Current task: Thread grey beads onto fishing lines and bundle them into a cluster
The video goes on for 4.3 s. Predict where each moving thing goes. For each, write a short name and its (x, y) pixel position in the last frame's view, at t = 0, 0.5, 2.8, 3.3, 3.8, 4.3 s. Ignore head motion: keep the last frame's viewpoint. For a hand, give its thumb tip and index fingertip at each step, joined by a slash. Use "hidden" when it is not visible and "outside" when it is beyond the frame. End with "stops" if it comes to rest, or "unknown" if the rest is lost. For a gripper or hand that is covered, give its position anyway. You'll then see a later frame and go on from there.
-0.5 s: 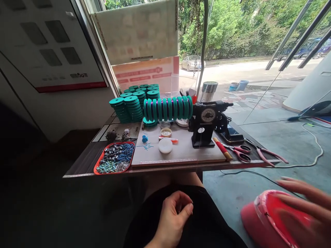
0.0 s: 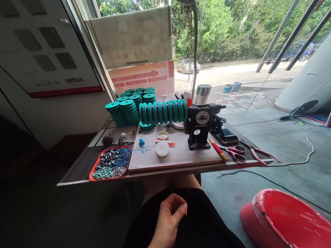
left hand: (189, 202)/(186, 209) (186, 207)/(183, 211) (205, 239)/(208, 230) (167, 213)/(170, 218) (166, 195)/(165, 184) (174, 202)/(172, 189)

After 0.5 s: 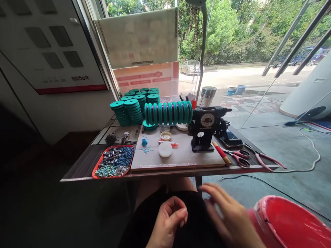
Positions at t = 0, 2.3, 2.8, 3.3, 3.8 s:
left hand: (190, 209)/(186, 213) (209, 243)/(212, 234) (170, 215)/(174, 220) (169, 196)/(168, 185) (177, 204)/(175, 190)

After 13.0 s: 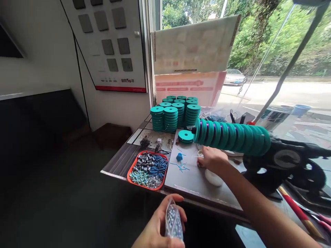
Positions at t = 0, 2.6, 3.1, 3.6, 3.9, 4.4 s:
small clear bag of grey beads: (174, 222) (216, 196) stops
small round bead dish: (201, 157) (196, 183) stops
left hand: outside/(180, 200) (239, 222)/(233, 195) (240, 227)/(234, 195) (242, 228)/(237, 197) (245, 228)/(239, 197) (242, 228)/(240, 200)

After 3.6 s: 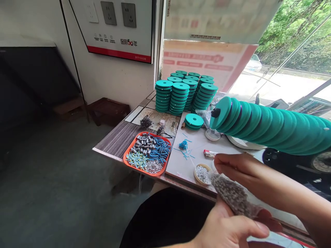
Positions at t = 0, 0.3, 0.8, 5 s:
right hand: (218, 162)/(211, 167) (220, 163)/(212, 166) (220, 163)/(215, 173) (203, 110)/(202, 109)

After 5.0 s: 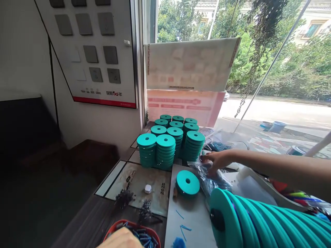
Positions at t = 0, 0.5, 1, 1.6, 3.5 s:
clear zip bag of dark blue parts: (211, 179) (223, 164) hidden hidden outside
right hand: (203, 165)/(201, 161) (218, 151)/(218, 149) unknown

